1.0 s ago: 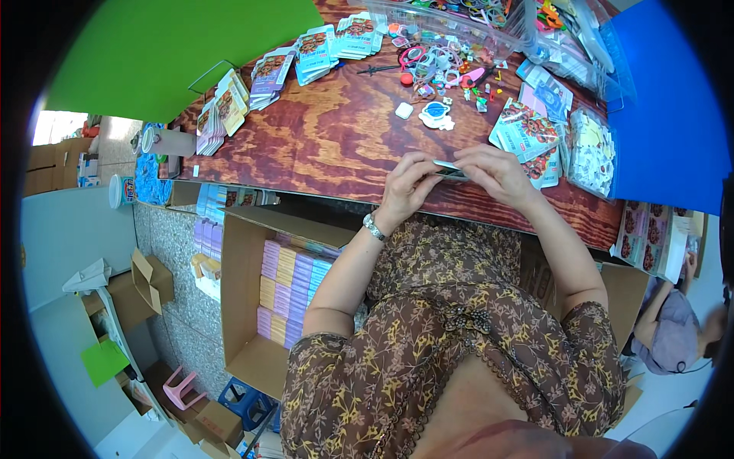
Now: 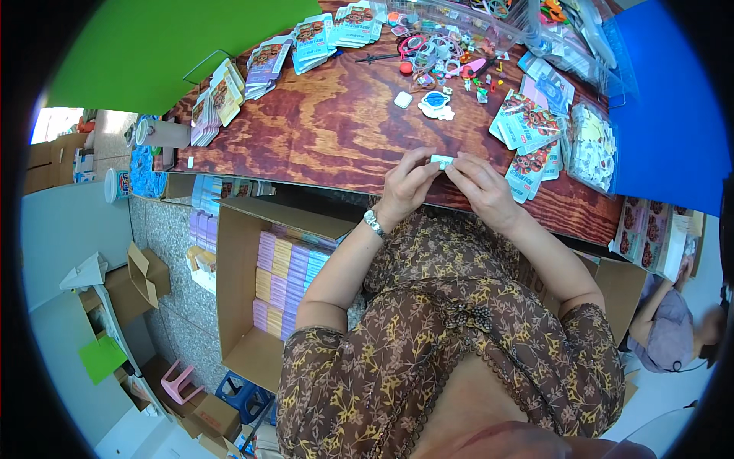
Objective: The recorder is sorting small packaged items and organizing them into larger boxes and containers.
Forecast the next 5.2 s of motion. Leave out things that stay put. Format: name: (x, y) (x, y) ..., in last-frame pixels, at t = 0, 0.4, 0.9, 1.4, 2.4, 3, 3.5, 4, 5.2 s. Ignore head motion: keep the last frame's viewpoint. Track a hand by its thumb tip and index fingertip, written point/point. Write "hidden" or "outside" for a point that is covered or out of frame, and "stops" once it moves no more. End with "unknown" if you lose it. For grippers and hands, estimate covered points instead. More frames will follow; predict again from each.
small teal printed carton: (443, 164) (447, 159) (422, 151) (311, 157) stops
teal printed carton with white flap: (528, 122) (528, 122) (528, 122) (504, 126) (445, 144) (439, 160) (422, 162) (417, 159) (525, 249)
small blue plastic packet: (550, 93) (550, 93) (550, 93) (550, 93) (555, 94) (458, 155) (422, 162) hidden hidden
blue and white round tag: (436, 101) (436, 101) (436, 101) (436, 101) (436, 101) (436, 101) (436, 101) (434, 89) (545, 218)
left hand: (434, 172)/(437, 163) (440, 172)/(436, 151) (426, 166)/(411, 126) (433, 171)/(400, 113) (463, 166)/(430, 139) (453, 175)/(424, 148) (433, 177)/(403, 150) (429, 175)/(399, 148) (504, 255)/(549, 226)
right hand: (464, 186)/(451, 169) (462, 173)/(457, 146) (499, 154)/(492, 113) (503, 161)/(504, 99) (561, 89)/(560, 79) (481, 151)/(467, 141) (452, 127)/(440, 117) (446, 96)/(442, 86) (549, 241)/(562, 229)

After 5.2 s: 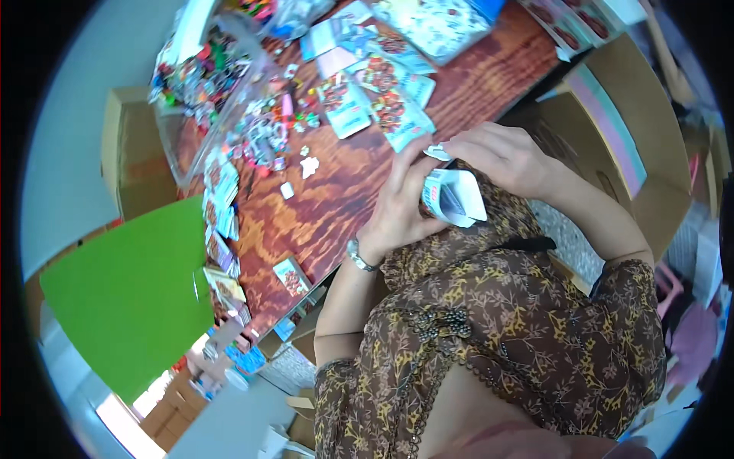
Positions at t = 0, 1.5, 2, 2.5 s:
teal printed carton with white flap: (452, 196) (354, 209) (342, 160) (361, 219)
blue and white round tag: (437, 151) (473, 155) (554, 294) hidden
left hand: (450, 212)/(445, 155) (374, 210)/(328, 182) (372, 171)/(331, 138) (380, 220)/(340, 218)
right hand: (464, 164)/(454, 146) (488, 150)/(480, 144) (557, 292)/(556, 288) (390, 135)/(380, 130)

